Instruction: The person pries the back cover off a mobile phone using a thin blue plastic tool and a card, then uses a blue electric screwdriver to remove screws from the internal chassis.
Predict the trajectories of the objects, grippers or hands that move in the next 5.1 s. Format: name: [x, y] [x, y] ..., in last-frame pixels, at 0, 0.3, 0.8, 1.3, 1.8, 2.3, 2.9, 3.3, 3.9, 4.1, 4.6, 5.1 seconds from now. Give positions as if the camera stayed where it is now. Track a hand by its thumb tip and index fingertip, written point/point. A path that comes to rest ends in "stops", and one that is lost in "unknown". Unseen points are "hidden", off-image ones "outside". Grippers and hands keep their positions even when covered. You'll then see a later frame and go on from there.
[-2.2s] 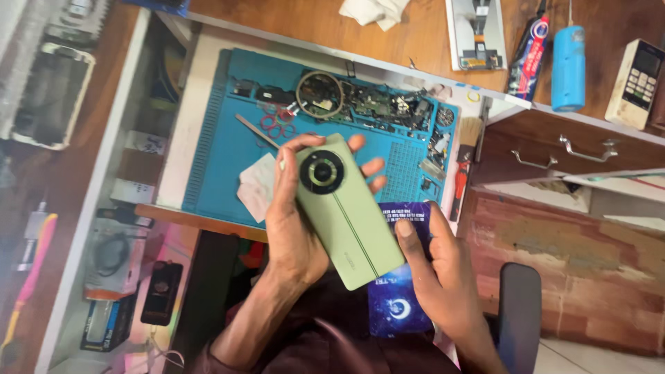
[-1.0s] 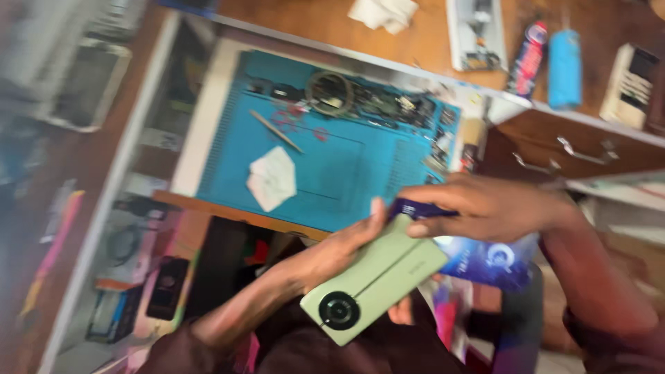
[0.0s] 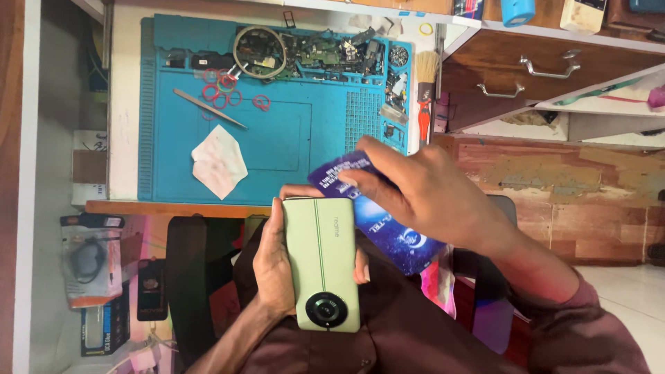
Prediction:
smartphone body: [322, 264] [329, 270] [337, 271] [344, 256] [332, 263] [347, 271] [341, 265] [333, 265] [336, 267] [337, 264] [327, 259] [300, 161]
green phone back cover: [322, 264] [329, 270] [337, 272] [346, 256] [334, 263] [348, 273] [341, 268] [333, 268] [336, 269] [337, 267] [328, 259] [308, 175]
dark blue plastic card: [380, 215] [388, 221] [419, 228] [416, 203] [404, 202] [396, 209] [414, 206] [425, 219] [419, 231] [416, 225] [405, 132] [317, 143]
left hand: [270, 202]/[317, 202] [282, 205]/[327, 209] [304, 202]/[346, 209] [383, 259]/[340, 188] [329, 212]/[315, 212] [340, 235]/[339, 240] [315, 212]/[359, 182] [309, 213]/[340, 202] [312, 218]/[336, 204] [310, 220]/[338, 204] [296, 209]/[323, 186] [297, 140]/[281, 126]
right hand: [351, 187]/[360, 156] [363, 189]/[376, 167] [375, 206]/[374, 198] [357, 186]/[363, 185] [357, 198]/[356, 180] [354, 210]/[350, 189] [385, 208]/[384, 204] [382, 215]/[376, 209] [380, 210]/[371, 206] [382, 206]/[373, 200] [394, 98]/[395, 93] [310, 184]/[309, 135]

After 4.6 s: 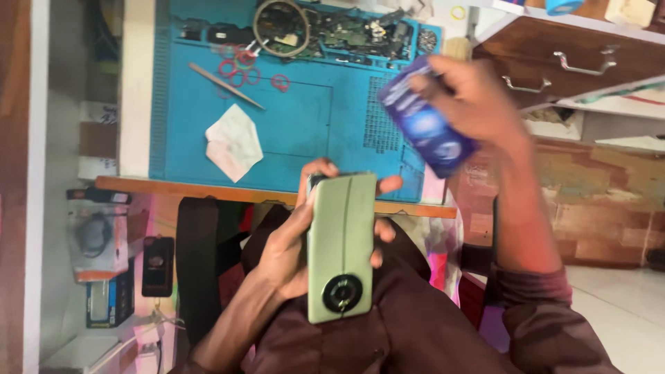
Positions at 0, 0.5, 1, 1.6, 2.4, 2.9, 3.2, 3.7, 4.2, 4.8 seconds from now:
smartphone body: [341, 247] [314, 143] [332, 129] [316, 122] [314, 123] [309, 115] [311, 114] [311, 112] [310, 130] [309, 134]
green phone back cover: [342, 247] [322, 158] [343, 130] [327, 129] [321, 129] [318, 117] [321, 115] [321, 114] [321, 127] [321, 131]
dark blue plastic card: [429, 117] [338, 125] stops
left hand: [311, 194]/[338, 170] [313, 121]/[296, 104] [339, 107]/[315, 83] [318, 100]/[296, 80] [312, 99]/[288, 75] [311, 115]/[281, 76] [315, 120]/[288, 76] [316, 114]/[287, 76] [317, 131]/[289, 88] [313, 135]/[289, 87]
right hand: [415, 81]/[416, 76] [323, 168]/[324, 116] [340, 150]/[341, 131] [327, 164]/[326, 135] [331, 163]/[330, 147] [331, 170]/[328, 155] [333, 172]/[335, 167] [332, 165]/[337, 160] [329, 182]/[326, 159] [331, 179]/[330, 163]

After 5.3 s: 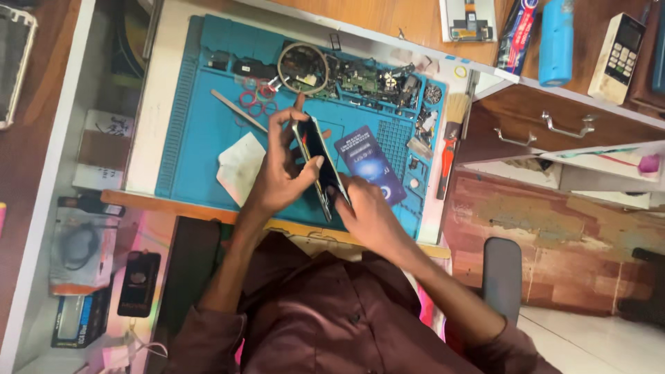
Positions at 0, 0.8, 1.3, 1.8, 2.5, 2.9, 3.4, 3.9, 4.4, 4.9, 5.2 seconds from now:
smartphone body: [314, 169] [305, 181] [306, 172] [303, 182] [302, 192] [305, 189] [219, 152] [201, 185] [213, 183] [203, 183] [218, 202]
green phone back cover: [330, 161] [335, 164] [352, 141] [346, 149] [359, 173] [368, 177] [457, 118] [369, 118] [377, 140] [300, 146] [300, 146]
left hand: [321, 161]/[304, 117] [307, 169]/[281, 130] [317, 166]/[280, 127] [312, 156]/[282, 136] [311, 150]/[297, 133] [318, 143]/[307, 123] [182, 115]/[158, 98] [147, 157]/[134, 139] [141, 170]/[149, 163] [132, 177]/[135, 168] [161, 170]/[168, 161]
right hand: [337, 194]/[332, 176] [342, 183]/[345, 180] [352, 168]/[350, 170] [361, 179]/[358, 165] [357, 175]/[355, 175] [367, 174]/[361, 172] [446, 124]/[441, 117] [383, 124]/[375, 117] [378, 156]/[390, 138] [328, 203]/[310, 198] [317, 184]/[319, 178]

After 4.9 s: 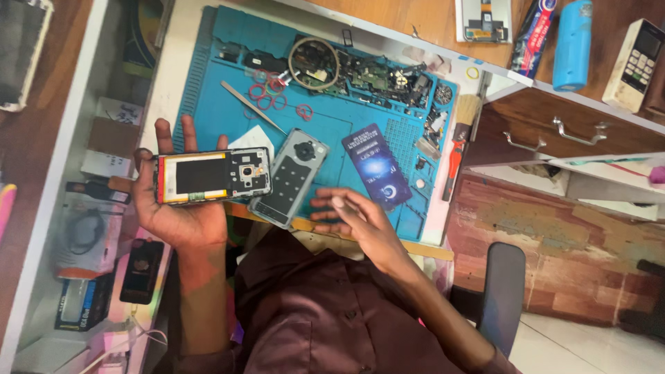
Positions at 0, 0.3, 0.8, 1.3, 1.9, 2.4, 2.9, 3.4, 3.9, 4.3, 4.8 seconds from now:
smartphone body: [213, 176] [227, 195] [278, 201] [296, 192] [301, 175] [275, 168] [299, 175] [366, 196] [367, 183] [340, 166] [325, 154]
dark blue plastic card: [376, 166] [376, 166] [376, 166] [389, 168] [505, 177] hidden hidden hidden hidden hidden hidden
blue electric screwdriver: [572, 46] [572, 46] [572, 46] [572, 46] [572, 46] [572, 46] [572, 46] [572, 46] [585, 43] [604, 80] [386, 286]
left hand: [141, 166]/[146, 157] [171, 160]/[179, 151] [249, 145]/[264, 144] [259, 139]/[278, 136] [250, 141]/[264, 135] [261, 159]/[225, 143] [230, 160]/[246, 157] [333, 153]/[388, 153] [324, 126]/[403, 136] [308, 111]/[371, 122] [300, 97]/[355, 76]
right hand: [337, 202]/[319, 196] [326, 182]/[328, 175] [338, 164]/[340, 162] [366, 181]/[399, 160] [519, 188]/[526, 204] [363, 237]/[373, 218] [370, 214]/[362, 197] [407, 151]/[399, 147] [568, 54]/[597, 57] [637, 87]/[602, 68] [383, 285]/[349, 264]

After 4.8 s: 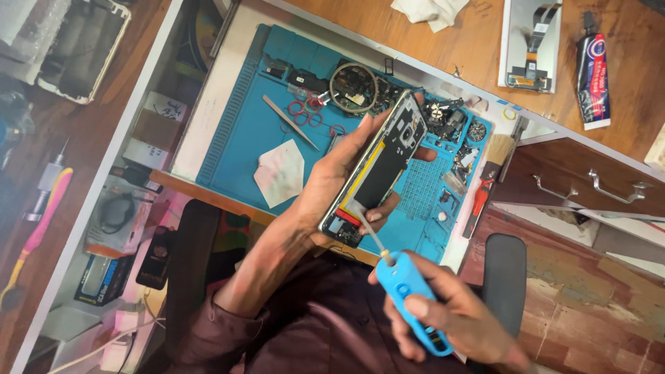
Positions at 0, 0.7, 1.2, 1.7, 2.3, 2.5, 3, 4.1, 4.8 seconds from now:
smartphone body: [374, 169] [373, 184] [373, 200] [371, 211] [367, 215] [365, 218] [360, 217] [353, 222] [344, 215]
blue electric screwdriver: [412, 303] [409, 308] [417, 304] [428, 298] [436, 291] [448, 284] [477, 272] [461, 261] [466, 274]
left hand: [362, 116]/[412, 102] [365, 127]/[420, 126] [368, 137]/[425, 147] [374, 147]/[429, 157] [380, 170]/[422, 165] [379, 172]/[420, 167] [364, 159]/[426, 181] [360, 172]/[416, 192] [346, 164]/[403, 171]
right hand: [412, 302]/[377, 277] [401, 299]/[374, 275] [413, 290]/[383, 268] [427, 282]/[399, 253] [433, 273]/[404, 248] [445, 264]/[419, 227] [471, 258]/[449, 228] [440, 261]/[434, 227] [445, 274]/[438, 242]

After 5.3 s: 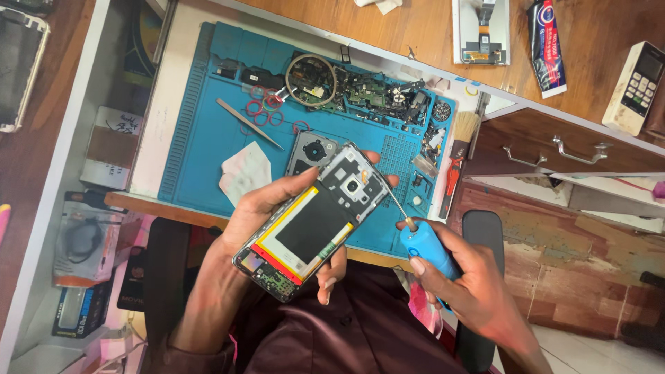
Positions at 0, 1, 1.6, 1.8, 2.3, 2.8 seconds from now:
smartphone body: [312, 222] [306, 211] [312, 211] [313, 216] [314, 190] [316, 198]
blue electric screwdriver: [430, 259] [415, 269] [424, 251] [435, 244] [399, 281] [406, 266]
left hand: [306, 164]/[371, 158] [292, 150]/[357, 128] [299, 156]/[359, 137] [299, 155]/[363, 134] [288, 128]/[346, 97] [295, 134]/[352, 107]
right hand: [414, 262]/[407, 229] [402, 285]/[393, 240] [408, 260]/[406, 223] [424, 239]/[419, 204] [390, 299]/[377, 256] [393, 281]/[386, 242]

